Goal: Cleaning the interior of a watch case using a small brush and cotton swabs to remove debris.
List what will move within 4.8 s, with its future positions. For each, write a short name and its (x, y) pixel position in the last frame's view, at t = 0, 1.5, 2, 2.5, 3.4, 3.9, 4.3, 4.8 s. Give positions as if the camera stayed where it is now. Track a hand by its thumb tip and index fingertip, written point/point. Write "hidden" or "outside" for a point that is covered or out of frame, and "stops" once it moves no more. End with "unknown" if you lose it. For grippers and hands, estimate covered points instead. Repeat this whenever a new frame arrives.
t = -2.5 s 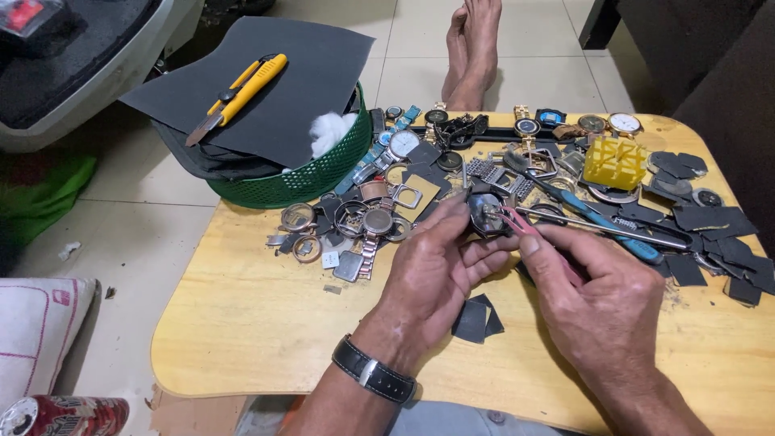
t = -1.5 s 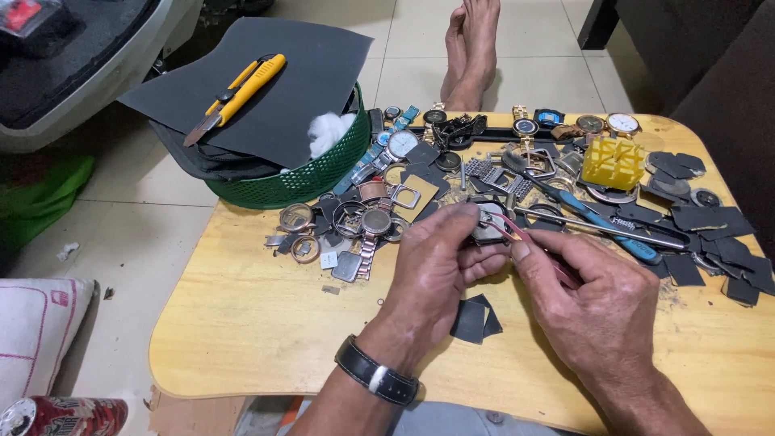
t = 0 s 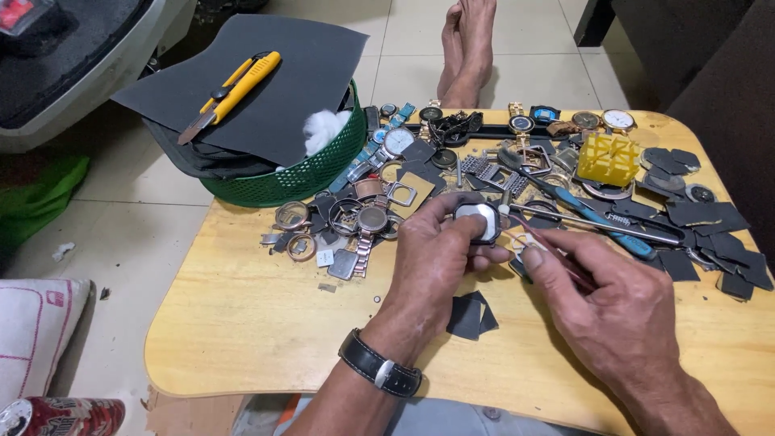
dark open watch case: (477, 224) (477, 222) (482, 224) (484, 225) (484, 224) (486, 231) (484, 238) (487, 243)
left hand: (480, 222)/(483, 199) (484, 223)/(483, 199) (475, 222)/(487, 199) (471, 213)/(489, 194) (485, 229)/(475, 194) (480, 231)/(484, 196) (477, 234)/(492, 205) (477, 241)/(495, 206)
right hand: (533, 263)/(537, 236) (532, 264)/(535, 236) (527, 268)/(529, 239) (528, 266)/(527, 241) (520, 261)/(521, 247) (524, 272)/(526, 244) (528, 279)/(528, 254) (530, 274)/(527, 256)

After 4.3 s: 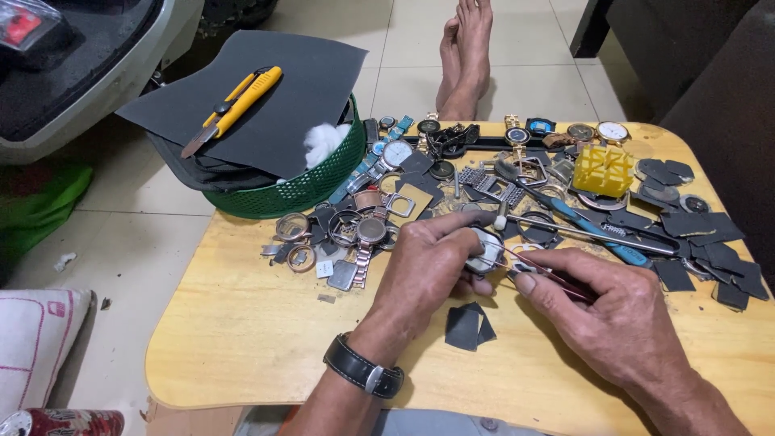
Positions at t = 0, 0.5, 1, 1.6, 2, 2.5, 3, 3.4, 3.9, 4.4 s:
dark open watch case: (481, 249) (484, 254) (474, 243) (468, 238) (468, 235) (472, 241) (459, 234) (465, 235) (471, 235) (472, 233)
pink tweezers: (545, 272) (542, 273) (518, 272) (518, 271) (516, 276) (514, 266) (557, 245) (562, 258) (544, 258) (578, 255)
left hand: (474, 245)/(488, 217) (474, 252)/(492, 218) (467, 240)/(478, 211) (454, 226)/(471, 204) (451, 227)/(459, 201) (463, 231)/(470, 210) (458, 225)/(466, 209) (461, 227)/(469, 206) (459, 222)/(468, 206) (458, 220)/(469, 201)
right hand: (525, 290)/(524, 265) (527, 285)/(524, 267) (509, 278)/(506, 270) (500, 282)/(507, 262) (499, 283)/(500, 261) (504, 276)/(504, 257) (559, 259)/(557, 257) (550, 269)/(566, 251) (540, 273)/(553, 286) (555, 265)/(562, 258)

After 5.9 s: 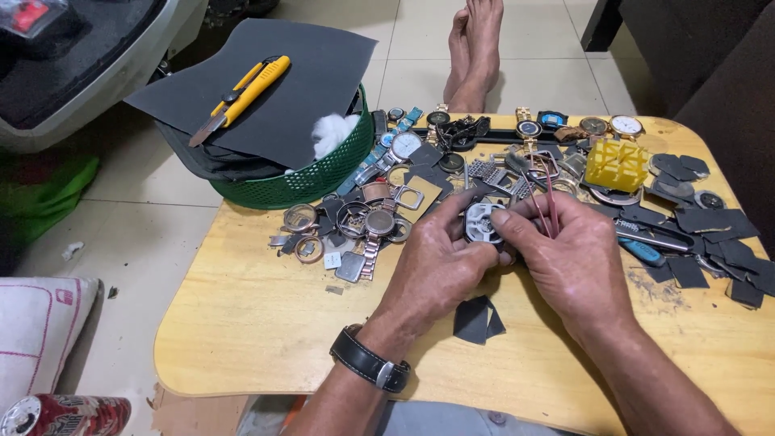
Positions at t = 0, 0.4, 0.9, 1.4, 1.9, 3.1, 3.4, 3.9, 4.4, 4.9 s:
dark open watch case: (484, 224) (483, 228) (480, 229) (479, 227) (479, 232) (487, 240) stops
pink tweezers: (545, 200) (536, 207) (541, 243) (530, 251) (525, 252) (537, 263) (530, 274) (520, 255) (537, 205) (523, 201)
white plastic movement spacer ring: (483, 223) (482, 225) (481, 228) (480, 225) (480, 231) (488, 240) stops
left hand: (489, 253)/(481, 192) (474, 222)/(480, 198) (468, 220)/(472, 199) (467, 217)/(462, 192) (469, 219)/(472, 197) (477, 224)/(487, 208) (476, 222)/(489, 214) (477, 224)/(487, 213) (475, 221)/(482, 204) (477, 232)/(488, 226)
right hand: (500, 224)/(507, 224) (495, 225)/(510, 228) (515, 240)/(532, 218) (511, 260)/(511, 235) (515, 262)/(515, 242) (524, 270)/(519, 259) (516, 283)/(519, 261) (523, 272)/(519, 255) (504, 220)/(508, 215) (494, 221)/(510, 206)

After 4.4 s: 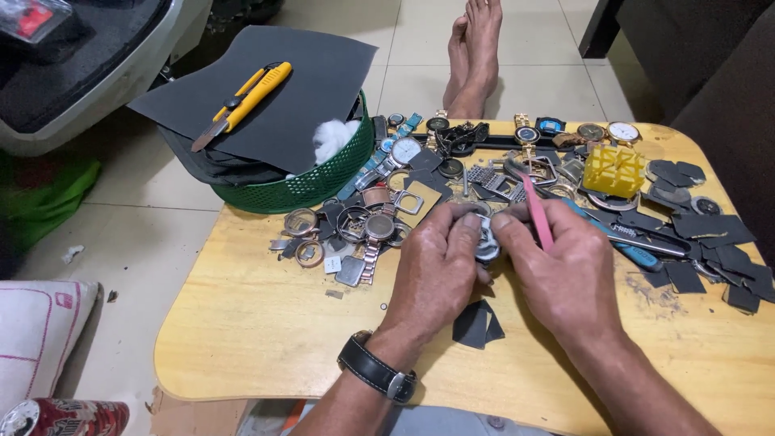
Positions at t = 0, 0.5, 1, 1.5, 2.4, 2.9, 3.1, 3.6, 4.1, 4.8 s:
pink tweezers: (536, 211) (523, 207) (523, 212) (534, 235) (525, 253) (521, 255) (519, 253) (525, 273) (535, 268) (518, 231)
left hand: (476, 226)/(482, 210) (477, 237)/(488, 231) (474, 242)/(483, 228) (466, 231)/(465, 214) (470, 242)/(478, 229) stops
right hand: (504, 225)/(509, 221) (494, 227)/(510, 211) (493, 228)/(515, 218) (524, 247)/(519, 214) (530, 267)/(517, 253) (543, 271)/(527, 247) (545, 270)/(523, 244) (532, 288)/(521, 265) (539, 290)/(537, 258) (493, 247)/(505, 231)

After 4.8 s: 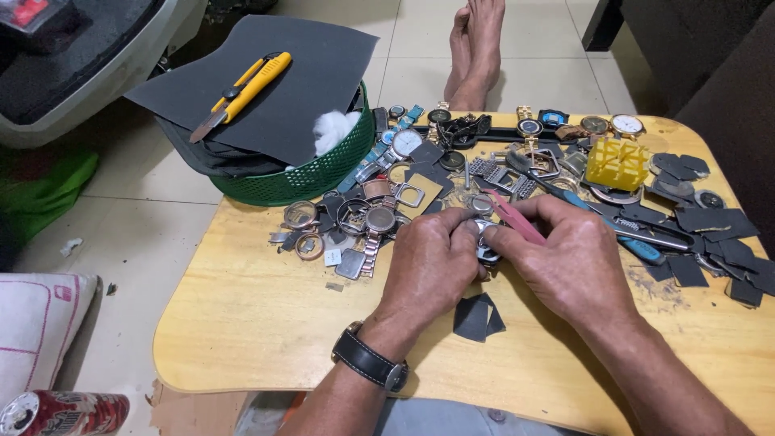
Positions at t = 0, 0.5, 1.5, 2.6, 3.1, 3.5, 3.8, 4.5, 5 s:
pink tweezers: (517, 222) (519, 210) (522, 212) (524, 209) (525, 233) (518, 256) (517, 243) (516, 213) (523, 209)
left hand: (471, 231)/(478, 219) (467, 220)/(468, 204) (474, 239)/(476, 226) (474, 233)/(480, 233) (464, 225)/(470, 224) (463, 223)/(468, 219) (467, 227)/(470, 224) (475, 235)/(486, 232) (476, 236)/(486, 232)
right hand: (492, 238)/(504, 222) (497, 232)/(499, 230) (499, 242)/(499, 233) (499, 236)/(499, 229) (513, 242)/(511, 237) (517, 271)/(515, 256) (527, 257)/(526, 241) (500, 230)/(501, 223) (502, 219)/(510, 215)

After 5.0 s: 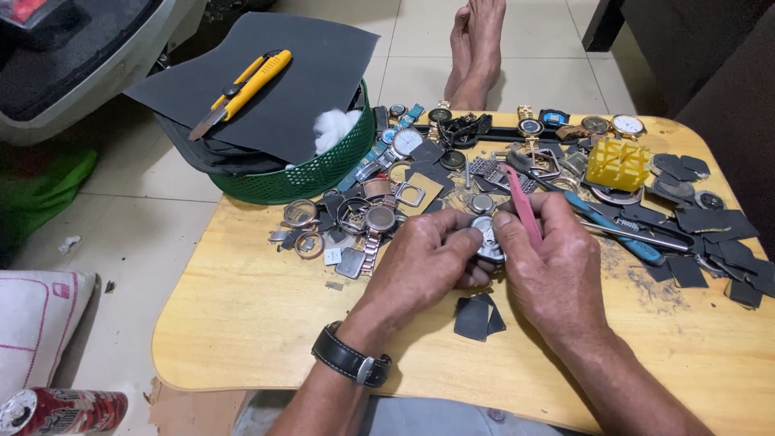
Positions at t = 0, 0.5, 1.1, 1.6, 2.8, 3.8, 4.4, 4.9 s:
pink tweezers: (523, 210) (524, 203) (516, 208) (526, 213) (525, 255) (575, 230) (531, 216) (535, 215)
right hand: (502, 220)/(510, 215) (502, 216)/(509, 210) (497, 219)/(504, 211) (515, 216)/(514, 202) (523, 270)/(520, 248) (544, 240)/(560, 238) (502, 227)/(507, 216) (510, 220)/(522, 215)

